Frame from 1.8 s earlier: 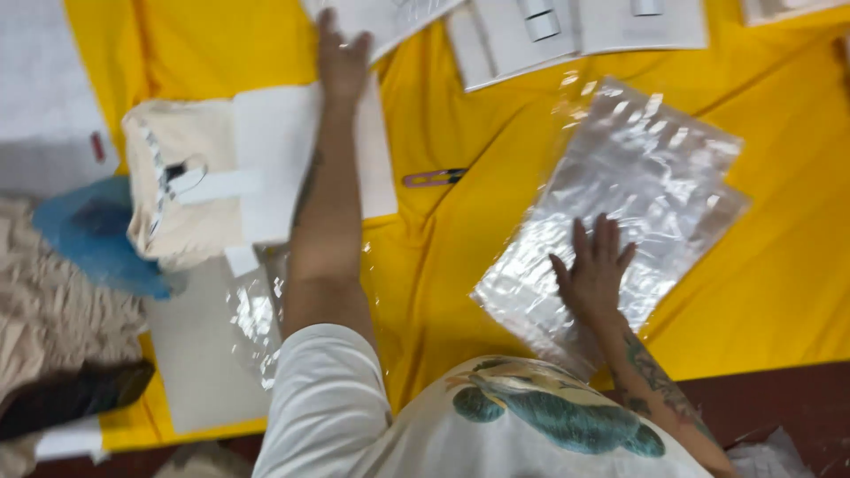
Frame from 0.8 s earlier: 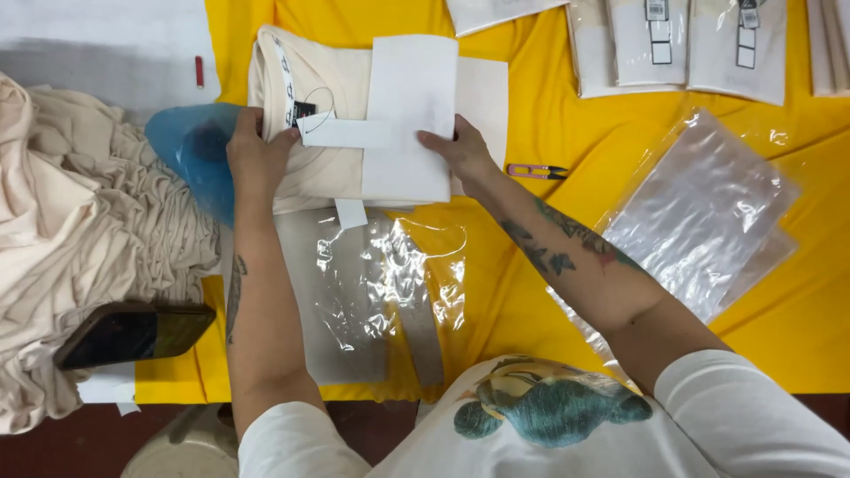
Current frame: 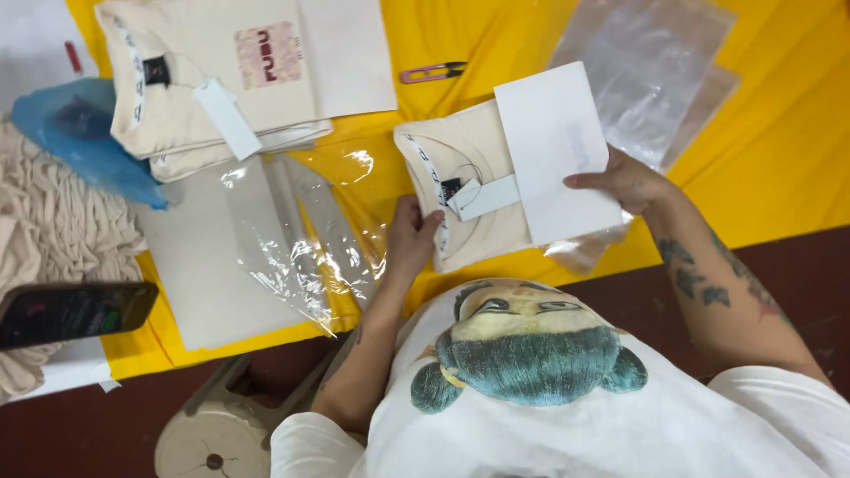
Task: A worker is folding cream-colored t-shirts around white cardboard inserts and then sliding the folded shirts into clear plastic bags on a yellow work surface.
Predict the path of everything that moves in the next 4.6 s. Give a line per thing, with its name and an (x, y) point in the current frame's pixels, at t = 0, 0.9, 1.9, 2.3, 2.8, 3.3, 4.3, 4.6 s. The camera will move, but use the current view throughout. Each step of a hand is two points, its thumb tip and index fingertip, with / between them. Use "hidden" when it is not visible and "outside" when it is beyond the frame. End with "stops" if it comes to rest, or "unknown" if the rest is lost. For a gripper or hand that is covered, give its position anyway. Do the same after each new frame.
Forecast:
folded cream t-shirt with white insert: (511, 173) (527, 183) (514, 188) stops
clear plastic bag: (635, 73) (635, 73) (635, 73) (638, 83) (647, 73) (654, 67) (661, 65) (660, 59)
left hand: (441, 214)/(427, 203) (508, 180)/(502, 161) (512, 151)/(496, 132) (492, 147)/(479, 99) (645, 131)/(620, 107) (598, 125)/(600, 120) (635, 118)/(595, 95) (604, 111)/(601, 114)
right hand: (563, 182)/(562, 153) (550, 215)/(544, 192) (593, 152)/(613, 116) (656, 111)/(649, 118) (676, 118)/(670, 122) (625, 129)/(625, 125) (659, 105)/(654, 105) (648, 103)/(636, 101)

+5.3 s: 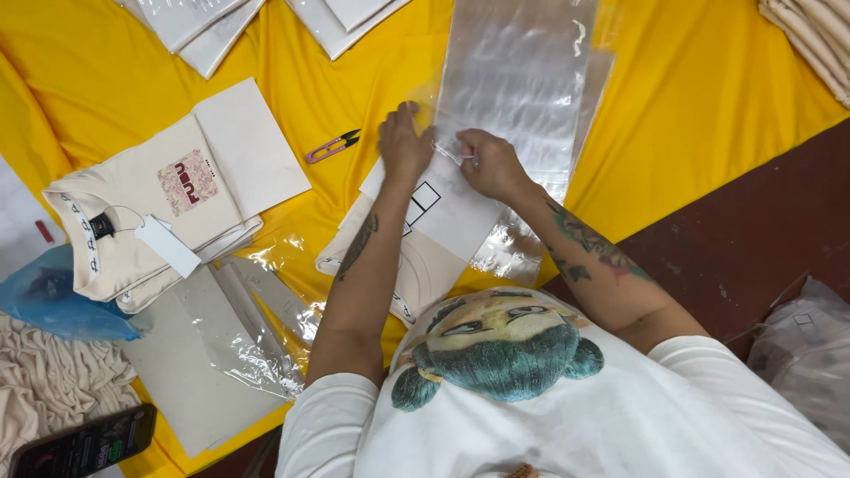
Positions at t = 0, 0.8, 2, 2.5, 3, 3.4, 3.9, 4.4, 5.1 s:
folded cream t-shirt with white insert: (414, 226) (423, 221) (453, 203) (452, 187) stops
clear plastic bag: (507, 80) (509, 70) (514, 55) (523, 43) (492, 33) (485, 17) (500, 32) (506, 30) (520, 37)
left hand: (431, 129)/(415, 109) (404, 177)/(398, 163) (425, 144)/(419, 126) (466, 104)/(474, 107) (419, 88)/(420, 85) (410, 92)/(408, 88) (410, 121)/(408, 120) (416, 92)/(418, 88) (501, 155)/(504, 122)
right hand: (467, 160)/(458, 147) (466, 118)/(453, 108) (513, 110)/(490, 94) (529, 93)/(498, 88) (470, 144)/(475, 119) (512, 74)/(506, 73) (530, 117)/(522, 116) (513, 121)/(505, 120) (534, 151)/(532, 146)

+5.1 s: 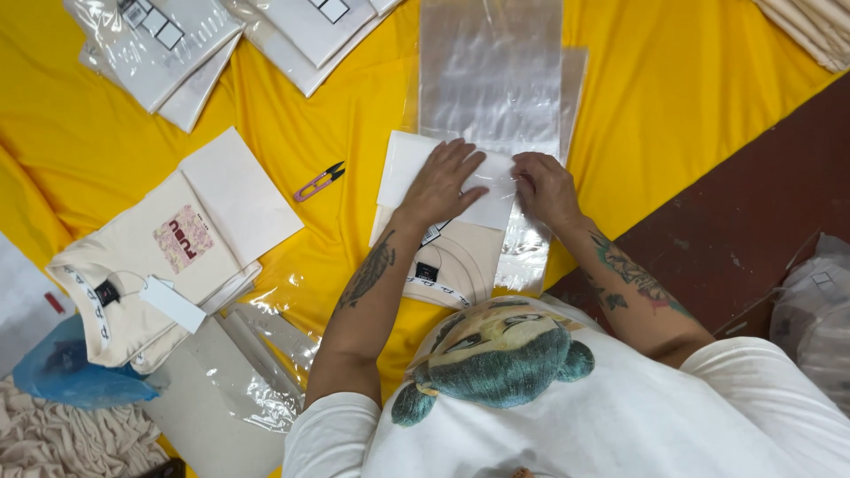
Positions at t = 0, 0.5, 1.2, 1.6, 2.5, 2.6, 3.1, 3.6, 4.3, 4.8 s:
clear plastic bag: (487, 73) (496, 68) (493, 64) (503, 63) (494, 60) (497, 61) (487, 59) (488, 60) (506, 76) (490, 77)
left hand: (486, 187)/(484, 154) (478, 141)/(483, 141) (482, 148)/(484, 139) (467, 122)/(487, 118) (446, 115)/(448, 111) (450, 118)/(450, 115) (424, 96)/(446, 100) (404, 81)/(418, 84) (476, 155)/(502, 137) (459, 163)/(490, 147)
right hand: (518, 176)/(516, 172) (512, 162)/(550, 150) (489, 141)/(501, 139) (482, 131)/(490, 123) (490, 120)/(490, 114) (491, 121)/(494, 116) (459, 114)/(464, 110) (481, 104)/(482, 103) (502, 134)/(513, 115) (519, 149)/(512, 147)

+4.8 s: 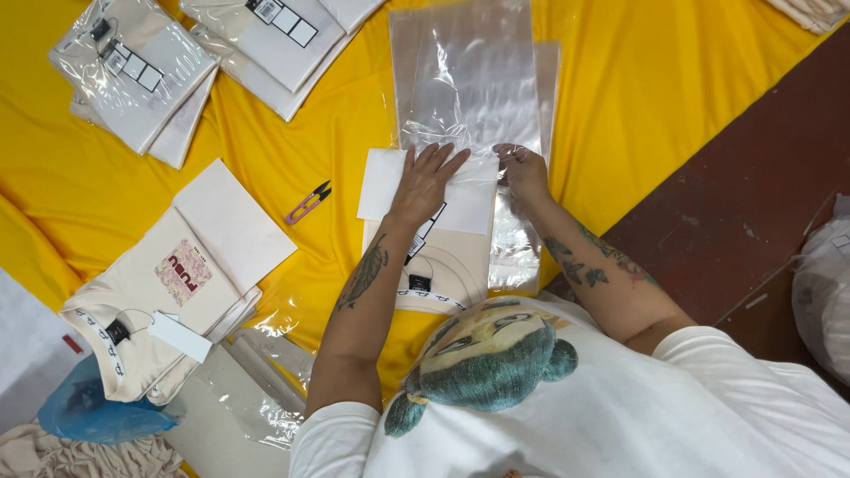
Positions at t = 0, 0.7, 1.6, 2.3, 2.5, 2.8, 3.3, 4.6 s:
clear plastic bag: (462, 82) (455, 98) (453, 100) (451, 97) (447, 96) (433, 110) (419, 133) (414, 207)
left hand: (440, 172)/(469, 152) (403, 175)/(432, 154) (429, 174)/(435, 155) (394, 162)/(405, 150) (364, 155)/(373, 152) (348, 167)/(353, 168) (352, 212)/(356, 214) (371, 292)/(343, 281)
right hand: (501, 150)/(494, 149) (482, 194)/(489, 185) (493, 190)/(494, 197) (483, 173)/(481, 172) (488, 174)/(483, 176) (487, 173)/(481, 173) (478, 177)/(485, 167) (469, 264)/(471, 263)

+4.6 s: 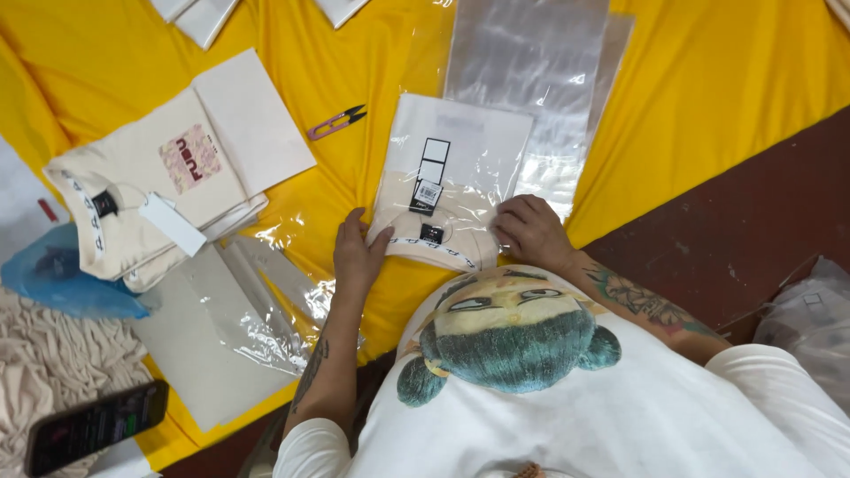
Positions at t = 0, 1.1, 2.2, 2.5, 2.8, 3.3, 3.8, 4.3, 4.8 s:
folded cream t-shirt with white insert: (449, 182) (454, 165) (416, 36) (428, 106) (430, 110) (438, 119) stops
clear plastic bag: (454, 153) (456, 165) (419, 76) (434, 135) (433, 135) (439, 145) stops
left hand: (388, 230)/(361, 213) (431, 206)/(433, 196) (437, 97)/(422, 76) (470, 197)/(473, 155) (476, 190)/(489, 163) (421, 223)/(422, 203) (369, 204)/(375, 189) (374, 186)/(376, 188) (379, 204)/(385, 198)
right hand: (495, 224)/(497, 223) (447, 218)/(453, 220) (414, 281)/(424, 278) (470, 253)/(473, 251) (501, 212)/(513, 198) (478, 202)/(466, 176) (419, 212)/(405, 202) (415, 191)/(407, 185) (444, 201)/(431, 186)

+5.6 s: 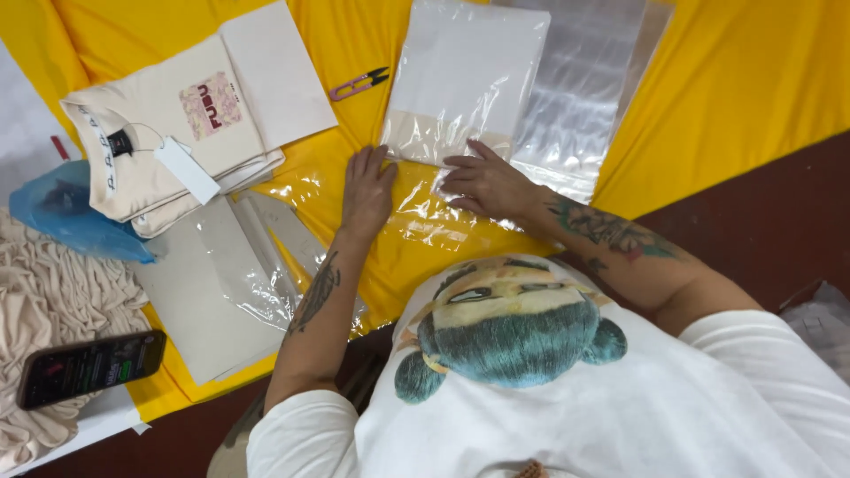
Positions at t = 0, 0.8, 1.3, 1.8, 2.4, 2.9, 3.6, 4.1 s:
clear plastic bag: (460, 110) (452, 118) (453, 121) (454, 117) (445, 122) (452, 122) (452, 122) (476, 116)
left hand: (387, 177)/(395, 168) (403, 215)/(406, 208) (404, 220)/(406, 214) (405, 220)/(406, 217) (398, 285)/(406, 271) (356, 381)/(360, 351) (380, 212)/(385, 216) (452, 197)/(458, 199)
right hand: (447, 206)/(441, 189) (461, 188)/(437, 161) (462, 187)/(441, 160) (462, 189)/(441, 161) (461, 189)/(436, 163) (481, 219)/(451, 193) (526, 211)/(524, 205) (551, 219)/(552, 215)

